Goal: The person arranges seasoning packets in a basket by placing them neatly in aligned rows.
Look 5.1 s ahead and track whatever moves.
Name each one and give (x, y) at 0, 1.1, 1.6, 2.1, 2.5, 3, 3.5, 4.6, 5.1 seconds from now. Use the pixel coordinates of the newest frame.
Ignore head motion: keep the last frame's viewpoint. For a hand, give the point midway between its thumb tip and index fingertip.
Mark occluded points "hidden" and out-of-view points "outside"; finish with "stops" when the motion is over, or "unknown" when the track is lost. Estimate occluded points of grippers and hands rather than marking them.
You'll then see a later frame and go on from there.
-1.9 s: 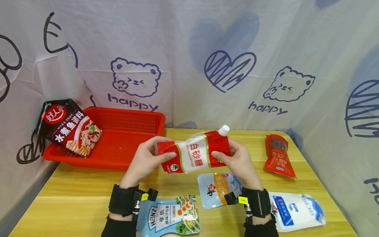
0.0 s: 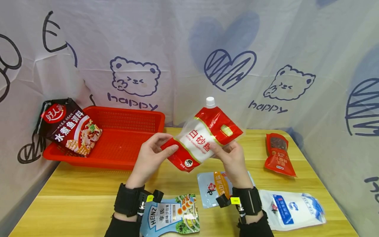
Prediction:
red and white sugar pouch with spout: (200, 140) (190, 169) (188, 173) (188, 166) (174, 149) (143, 125) (118, 108) (92, 125) (90, 128)
left hand: (175, 141) (175, 144) (183, 152) (177, 145) (158, 130) (129, 102) (105, 86) (85, 104) (80, 109)
right hand: (209, 139) (194, 160) (189, 165) (191, 154) (191, 148) (178, 145) (160, 146) (155, 148) (155, 148)

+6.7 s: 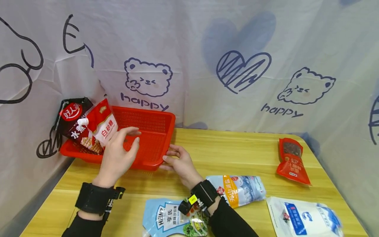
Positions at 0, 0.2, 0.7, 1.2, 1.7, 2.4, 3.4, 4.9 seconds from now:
red dried chili packet: (293, 161) (293, 161) (293, 161) (293, 161) (293, 161) (286, 159) (288, 159) (223, 144)
left hand: (140, 134) (151, 145) (161, 159) stops
right hand: (166, 150) (166, 149) (168, 150) (186, 143) (226, 135) (284, 138) (287, 154) (226, 138)

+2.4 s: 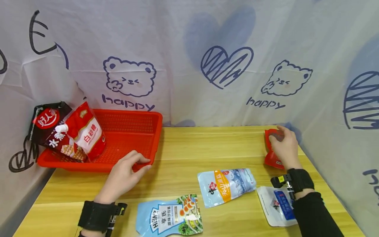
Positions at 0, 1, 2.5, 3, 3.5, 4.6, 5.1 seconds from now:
red dried chili packet: (272, 150) (273, 150) (212, 141) (197, 146) (194, 148) (178, 163) (176, 157)
left hand: (152, 163) (151, 163) (150, 163) (151, 162) (162, 144) (162, 141) (157, 138)
right hand: (269, 130) (273, 145) (214, 134) (200, 139) (196, 141) (184, 155) (190, 151)

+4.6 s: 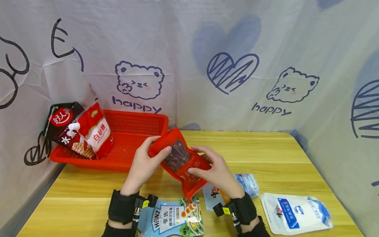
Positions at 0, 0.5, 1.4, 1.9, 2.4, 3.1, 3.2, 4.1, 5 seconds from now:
red dried chili packet: (182, 163) (180, 157) (192, 164) (192, 158) (189, 149) (194, 159) (194, 160) (195, 148) (193, 155)
left hand: (167, 141) (162, 139) (173, 152) (170, 148) (166, 144) (174, 156) (176, 159) (177, 155) (177, 150)
right hand: (188, 156) (194, 153) (204, 158) (209, 146) (203, 148) (208, 154) (208, 155) (205, 144) (195, 152)

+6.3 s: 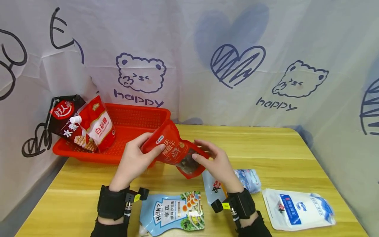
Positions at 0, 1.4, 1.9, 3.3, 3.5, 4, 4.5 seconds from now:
red dried chili packet: (176, 150) (114, 112) (116, 126) (109, 125) stops
left hand: (163, 140) (107, 107) (111, 115) (121, 115) (128, 131) (152, 157) (154, 160)
right hand: (192, 146) (161, 140) (162, 141) (161, 141) (161, 142) (164, 144) (182, 141)

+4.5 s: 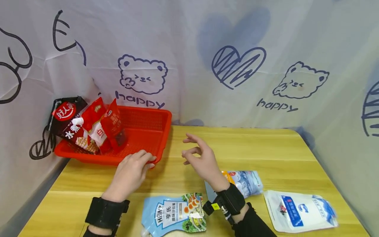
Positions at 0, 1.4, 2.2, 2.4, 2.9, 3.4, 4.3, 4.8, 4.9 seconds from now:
light blue salt packet with orange band: (235, 183) (232, 186) (231, 182) (229, 181) (221, 167) (204, 153) (200, 144) (192, 149) (191, 149)
left hand: (155, 161) (156, 160) (156, 160) (156, 160) (156, 160) (155, 160) (166, 138) (183, 145) (182, 145)
right hand: (184, 142) (239, 182) (237, 176) (236, 173) (228, 163) (213, 151) (210, 142) (204, 145) (203, 145)

